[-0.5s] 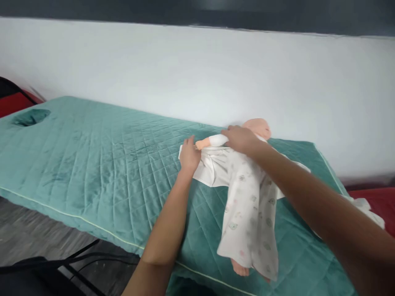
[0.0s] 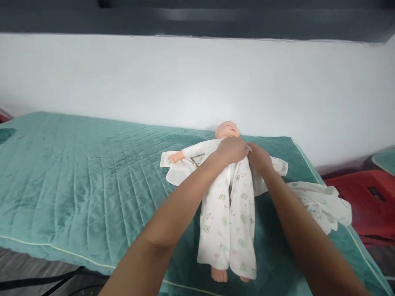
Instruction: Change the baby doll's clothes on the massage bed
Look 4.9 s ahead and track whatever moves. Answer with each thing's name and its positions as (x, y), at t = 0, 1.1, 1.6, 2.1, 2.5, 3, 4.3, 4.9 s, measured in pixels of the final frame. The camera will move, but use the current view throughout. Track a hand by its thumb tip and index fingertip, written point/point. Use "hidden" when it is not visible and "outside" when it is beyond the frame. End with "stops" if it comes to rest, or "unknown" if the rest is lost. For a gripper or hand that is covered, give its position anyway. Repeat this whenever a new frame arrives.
baby doll: (227, 163) (211, 158) (215, 161) (216, 160) (215, 162) (215, 160) (218, 159) (218, 159)
white baby shirt with pastel print: (257, 175) (251, 175) (248, 176) (245, 178) (254, 179) stops
white baby pants with pastel print: (228, 210) (228, 210) (228, 210) (228, 210) (216, 211) (217, 211) (217, 204) (217, 217)
left hand: (244, 150)/(242, 152) (236, 148)/(240, 144) (239, 145)/(243, 141) (235, 155)/(233, 154) (220, 156)/(214, 145) (219, 158)/(213, 147) (192, 179)/(196, 175) (196, 224)/(197, 202)
right hand: (250, 150)/(247, 144) (260, 156)/(261, 150) unknown

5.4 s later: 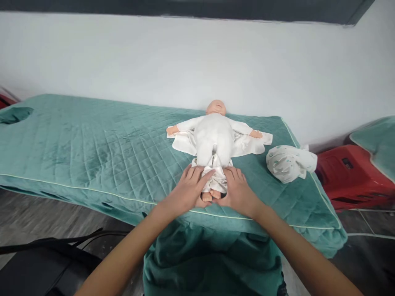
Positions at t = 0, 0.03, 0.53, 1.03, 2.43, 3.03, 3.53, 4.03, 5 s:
baby doll: (214, 134) (214, 134) (214, 134) (214, 134) (139, 118) (143, 119) stops
white baby shirt with pastel print: (242, 144) (242, 144) (242, 144) (242, 144) (242, 144) (156, 170) outside outside outside
white baby pants with pastel print: (213, 177) (213, 177) (216, 220) (172, 169) (171, 170) (135, 192) outside outside hidden
white baby shirt with teal print: (289, 163) (289, 163) (289, 163) (289, 163) (289, 163) (289, 163) (289, 163) (283, 159) (238, 144)
left hand: (210, 204)/(214, 170) (210, 202)/(215, 170) (188, 216)/(202, 199) (155, 148)/(157, 148) (121, 117)/(121, 123) (155, 173)/(135, 154) outside (138, 192)/(137, 187) (225, 124)/(227, 129)
right hand: (215, 199)/(220, 173) (216, 196)/(220, 175) (223, 235)/(222, 214) (177, 132)/(179, 131) (172, 106)/(180, 113) (134, 166)/(142, 172) (209, 199)/(202, 186) (288, 165)/(301, 156) (262, 136)/(256, 134)

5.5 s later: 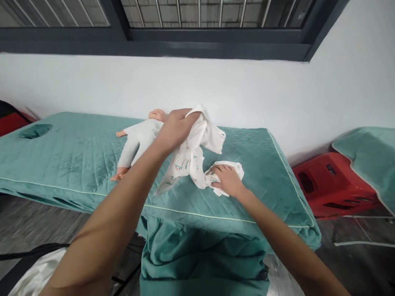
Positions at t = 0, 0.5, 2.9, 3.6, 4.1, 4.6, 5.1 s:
baby doll: (144, 134) (144, 134) (207, 137) (202, 135) (206, 136) (199, 128) (199, 128)
white baby shirt with teal print: (194, 148) (200, 155) (185, 152) (193, 155) (191, 151) (195, 153) (190, 144)
white baby pants with teal print: (226, 177) (267, 191) (264, 192) stops
left hand: (198, 114)/(192, 124) (213, 119)/(207, 129) (201, 144)/(204, 146) (183, 139)/(184, 141) (187, 127)/(187, 133) (198, 131)/(199, 134) (201, 125)/(202, 127)
right hand: (212, 184)/(209, 173) (254, 175)/(251, 157) (222, 126)/(230, 121) (196, 134)/(194, 131) (196, 138)/(198, 137) (234, 135)/(238, 135) unknown

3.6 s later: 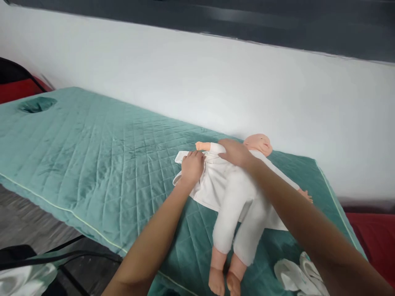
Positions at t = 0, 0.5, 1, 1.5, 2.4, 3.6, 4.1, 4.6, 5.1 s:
baby doll: (248, 181) (260, 190) (272, 199) (272, 199) (272, 199) (234, 170) (228, 170) (226, 170) (229, 176)
white baby shirt with teal print: (213, 183) (215, 186) (218, 185) (213, 171) (223, 175) (262, 196) (270, 195) (282, 194) (244, 176)
left hand: (203, 157)/(203, 158) (215, 146)/(212, 153) (229, 153)/(228, 157) (235, 145)/(234, 147) (227, 205)/(226, 204) (269, 171)/(274, 170) (272, 176)/(268, 176) (264, 174)/(263, 171) (248, 154)/(255, 151)
right hand: (221, 154)/(219, 147) (221, 160)/(223, 157) (283, 173)/(283, 169) unknown

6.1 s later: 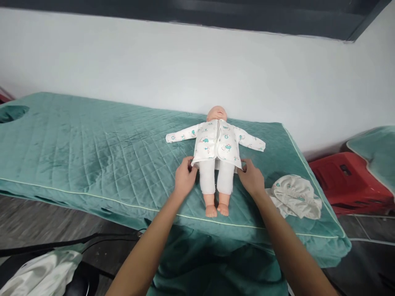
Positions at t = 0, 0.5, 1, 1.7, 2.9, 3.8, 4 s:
baby doll: (217, 144) (217, 143) (223, 134) (229, 142) stops
white baby shirt with teal print: (217, 143) (217, 145) (224, 140) (199, 141) hidden (248, 139) (248, 139)
white baby pants with teal print: (294, 197) (294, 197) (294, 197) (294, 197) (276, 207) (264, 250) (250, 226)
left hand: (194, 166)/(195, 160) (201, 136)/(209, 139) (209, 131)/(207, 130) (183, 146)/(180, 145) unknown
right hand: (240, 171)/(240, 163) (233, 138)/(228, 139) (240, 135)/(244, 135) (276, 160)/(278, 159) unknown

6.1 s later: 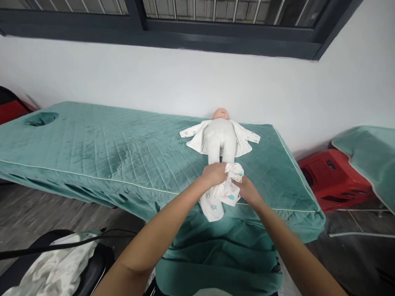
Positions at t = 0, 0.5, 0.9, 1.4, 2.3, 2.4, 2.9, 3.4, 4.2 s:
white baby pants with teal print: (222, 189) (224, 179) (225, 162) (217, 159) (213, 159) (214, 159) (212, 160) (212, 160) (222, 160)
left hand: (228, 173)/(229, 170) (230, 166)/(233, 165) (233, 147)/(233, 147) (217, 146)/(216, 145) (210, 142)/(208, 144) (211, 142)/(209, 144) (210, 141)/(206, 144) (211, 142)/(207, 144) (217, 152)/(217, 151)
right hand: (230, 177)/(229, 172) (240, 169)/(241, 165) (241, 153)/(241, 149) (224, 151)/(224, 145) (213, 153)/(210, 148) (213, 152)/(211, 148) (210, 160)/(205, 147) (208, 158)/(207, 147) (220, 146)/(219, 143)

